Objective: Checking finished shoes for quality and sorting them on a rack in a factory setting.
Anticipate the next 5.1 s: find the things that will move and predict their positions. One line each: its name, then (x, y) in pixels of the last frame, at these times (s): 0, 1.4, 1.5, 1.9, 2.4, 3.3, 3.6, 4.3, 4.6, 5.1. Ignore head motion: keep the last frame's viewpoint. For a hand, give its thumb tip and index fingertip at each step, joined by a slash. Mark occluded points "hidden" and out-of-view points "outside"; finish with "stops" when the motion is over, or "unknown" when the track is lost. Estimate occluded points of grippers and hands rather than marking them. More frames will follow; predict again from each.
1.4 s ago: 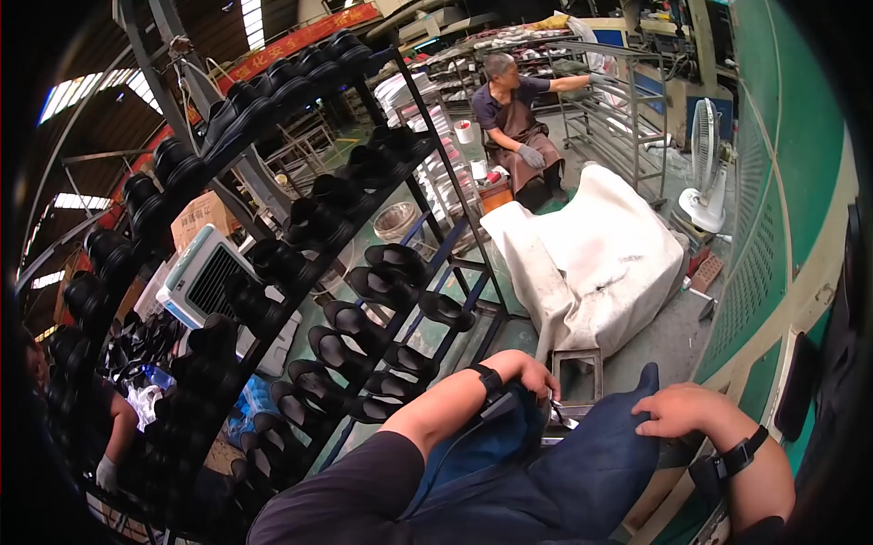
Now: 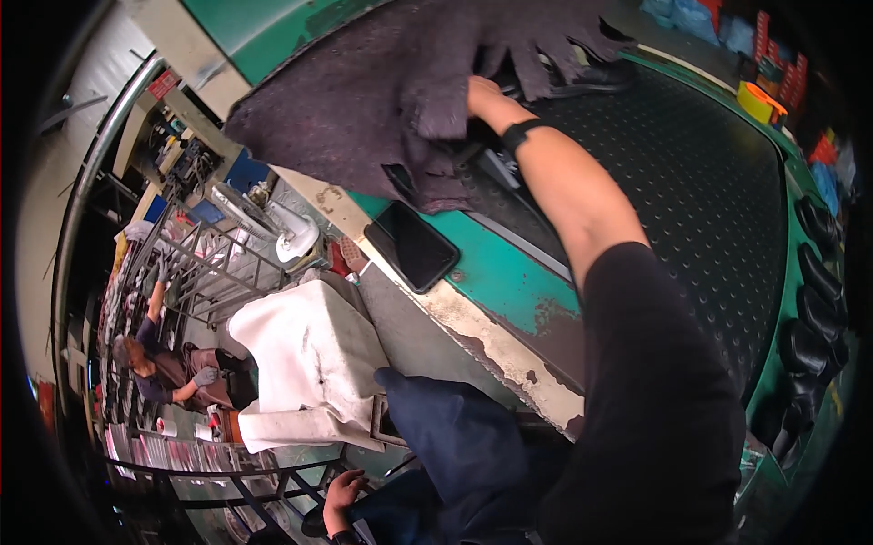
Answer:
black slip-on shoe: hidden (666, 103) (647, 97) (434, 460) (436, 463) (445, 490) (436, 504) (427, 484) (421, 511) (360, 496)
dark fringed cloth curtain: (396, 95) (457, 87) stops
left hand: (359, 480)/(363, 473) (408, 493)/(390, 441) (405, 496)/(386, 429) (385, 481)/(405, 454) (384, 479)/(394, 468) (369, 457)/(384, 447) (374, 461)/(383, 452) (390, 510)/(404, 496) (391, 537)/(404, 513) outside/(363, 534)
right hand: (442, 101)/(454, 93) (664, 81)/(618, 78) (642, 71)/(590, 73) (359, 376)/(359, 385) (373, 416)/(377, 422) (373, 440)/(381, 453) (367, 461)/(376, 470) (359, 416)/(367, 440) (339, 453)/(345, 467) (389, 429)/(392, 447)

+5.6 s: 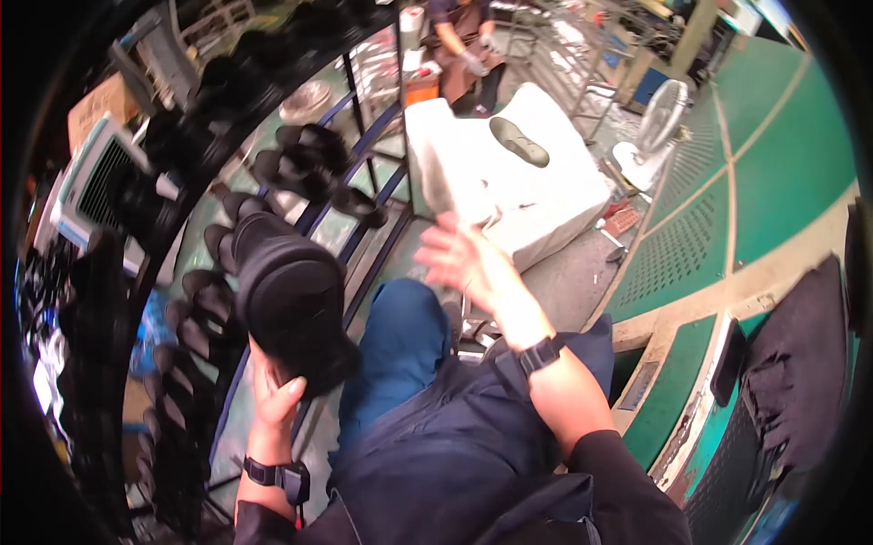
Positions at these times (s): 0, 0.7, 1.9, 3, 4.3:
black slip-on shoe: (293, 302) (245, 377) hidden hidden (257, 372)
black slip-on shoe: hidden hidden (761, 466) hidden (472, 365)
left hand: (307, 379)/(272, 301) (285, 395)/(271, 387) (424, 255)/(425, 244) (489, 297)/(506, 280) (486, 286)/(480, 277)
right hand: (470, 224)/(445, 227) (398, 321)/(384, 327) (781, 451)/(782, 459) unknown

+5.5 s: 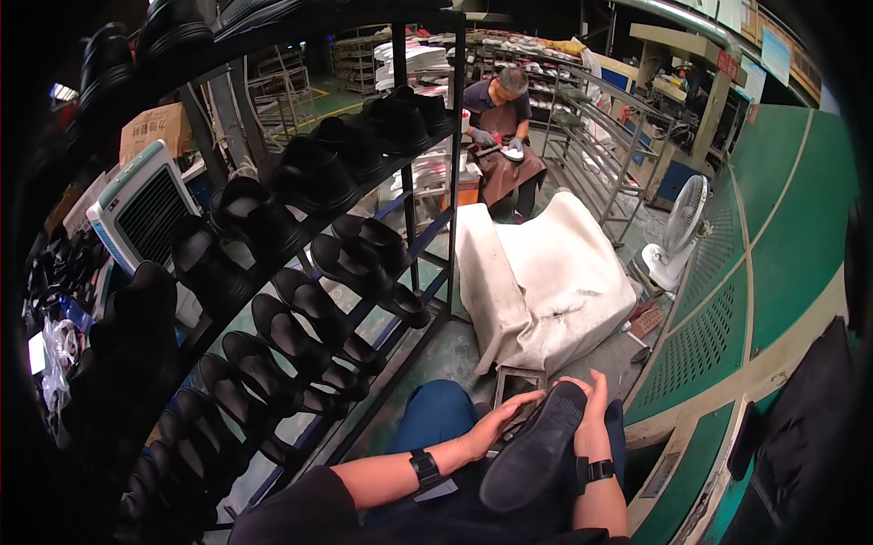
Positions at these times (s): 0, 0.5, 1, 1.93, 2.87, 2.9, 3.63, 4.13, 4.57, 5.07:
black slip-on shoe: (535, 447) (532, 448) (492, 463) (403, 428) hidden hidden hidden hidden hidden (303, 427)
black slip-on shoe: hidden hidden hidden hidden hidden hidden (771, 491) (752, 516) (748, 532) (617, 490)
olive green insole: hidden hidden hidden hidden hidden hidden hidden (785, 490) hidden (638, 437)
left hand: (518, 405)/(544, 397) (503, 432)/(544, 434) (491, 456)/(502, 449) (411, 447)/(410, 430) (437, 387)/(441, 374) (439, 386)/(444, 374) (481, 389)/(476, 376) (471, 400)/(475, 382) (537, 419)/(550, 415) (591, 494)/(614, 455)
right hand: (590, 374)/(559, 383) (594, 391)/(571, 385) (551, 404)/(539, 402) (425, 420)/(415, 402) (679, 367)/(656, 356) (704, 363)/(681, 353) (790, 467)/(793, 471) unknown

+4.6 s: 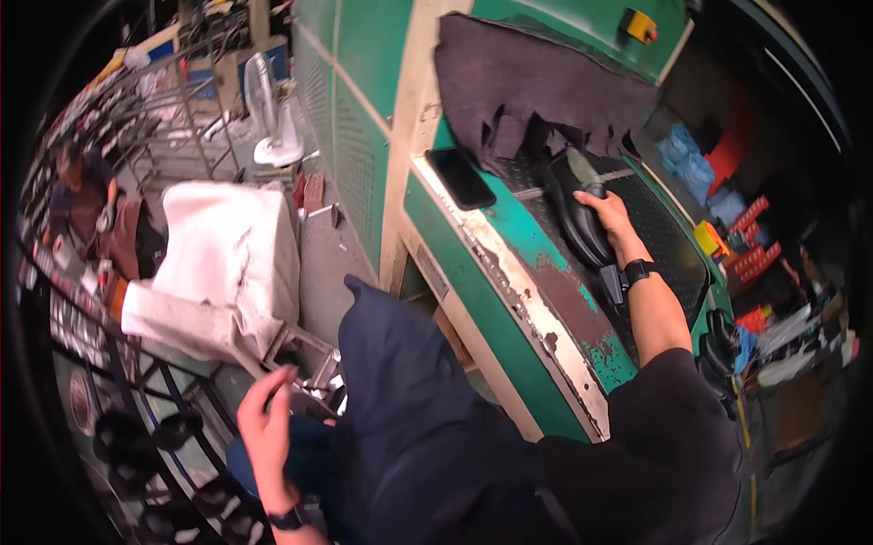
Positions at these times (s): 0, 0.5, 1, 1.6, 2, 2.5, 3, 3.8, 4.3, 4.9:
black slip-on shoe: (580, 207) (329, 390) (290, 441) (312, 420) (299, 415) (306, 412) (306, 412) (204, 419) (178, 442) (176, 482)
olive green insole: (581, 168) (349, 304) hidden hidden hidden hidden hidden (239, 290) (185, 272) (185, 272)
left hand: (283, 390)/(285, 375) (367, 392)/(353, 337) (313, 438)/(319, 417) (294, 372)/(312, 364) (283, 364)/(303, 358) (282, 380)/(300, 370) (330, 437)/(340, 423) (345, 458)/(266, 385) (215, 419)/(197, 409) (207, 446)/(195, 442)
right hand: (578, 195)/(582, 196) (418, 214)/(381, 229) (316, 345)/(310, 361) (318, 332)/(311, 350) (295, 366)/(288, 375) (294, 383)/(286, 388) (293, 333)/(281, 352) (259, 299)/(244, 321) (212, 380)/(205, 390) (256, 356)/(255, 356)

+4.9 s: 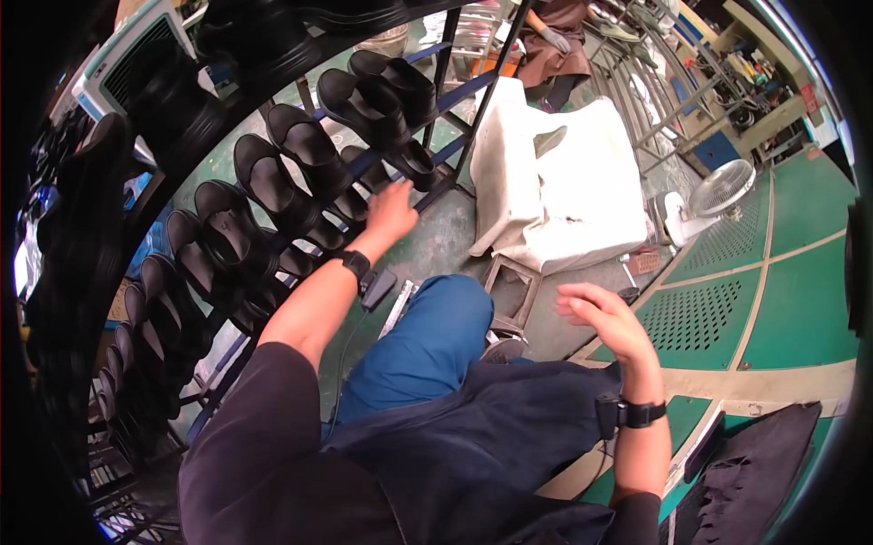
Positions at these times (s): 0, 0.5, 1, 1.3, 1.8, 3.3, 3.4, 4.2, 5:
black slip-on shoe: (371, 173) hidden hidden hidden hidden (416, 180) stops
black slip-on shoe: hidden hidden hidden hidden hidden (711, 519) (706, 508) (513, 388) (502, 381)
dark fringed cloth curtain: (757, 477) (757, 477) (757, 477) (769, 445) (769, 456) (750, 470) stops
left hand: (413, 205)/(413, 188) (470, 276)/(479, 274) (498, 272)/(501, 266) (501, 276)/(503, 269) (506, 283)/(510, 279) (649, 492)/(706, 430) (648, 501)/(705, 435) (523, 323)/(511, 305) (530, 293)/(526, 307)
right hand: (573, 301)/(562, 291) (761, 453)/(754, 440) (737, 477)/(739, 482) (740, 455)/(743, 452) (816, 282)/(819, 266) (786, 470)/(795, 430) (775, 476)/(785, 438) (559, 332)/(546, 332) (537, 324)/(524, 322)

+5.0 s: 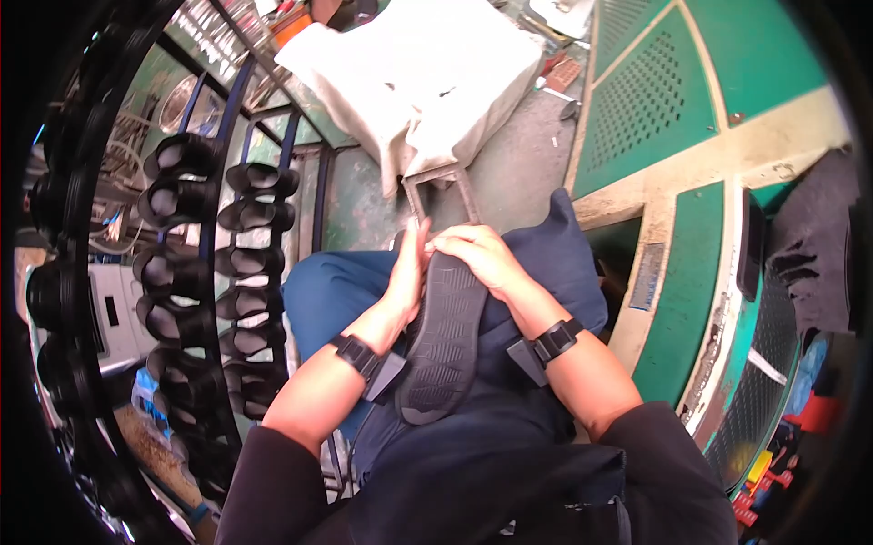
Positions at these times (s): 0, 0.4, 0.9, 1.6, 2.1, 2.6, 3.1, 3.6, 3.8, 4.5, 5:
black slip-on shoe: (442, 334) (434, 350) (437, 365) (431, 324) (552, 297) (410, 193) (286, 129) (268, 127) stops
left hand: (416, 217)/(441, 223) (440, 241)/(457, 244) (442, 266)/(469, 265) (397, 357)/(422, 331) (449, 447)/(471, 294) (373, 272)/(355, 177) (301, 134)/(290, 132) (343, 246)/(352, 229) (327, 283)/(338, 257) unknown
right hand: (445, 242)/(435, 249) (438, 259)/(432, 263) (439, 287)/(432, 279) (484, 206)/(453, 201) (515, 223)/(478, 222) (437, 161)/(390, 161) (463, 191)/(447, 195) (401, 181)/(389, 180) (424, 179)/(405, 175) (609, 245)/(585, 238) (600, 281)/(586, 260)

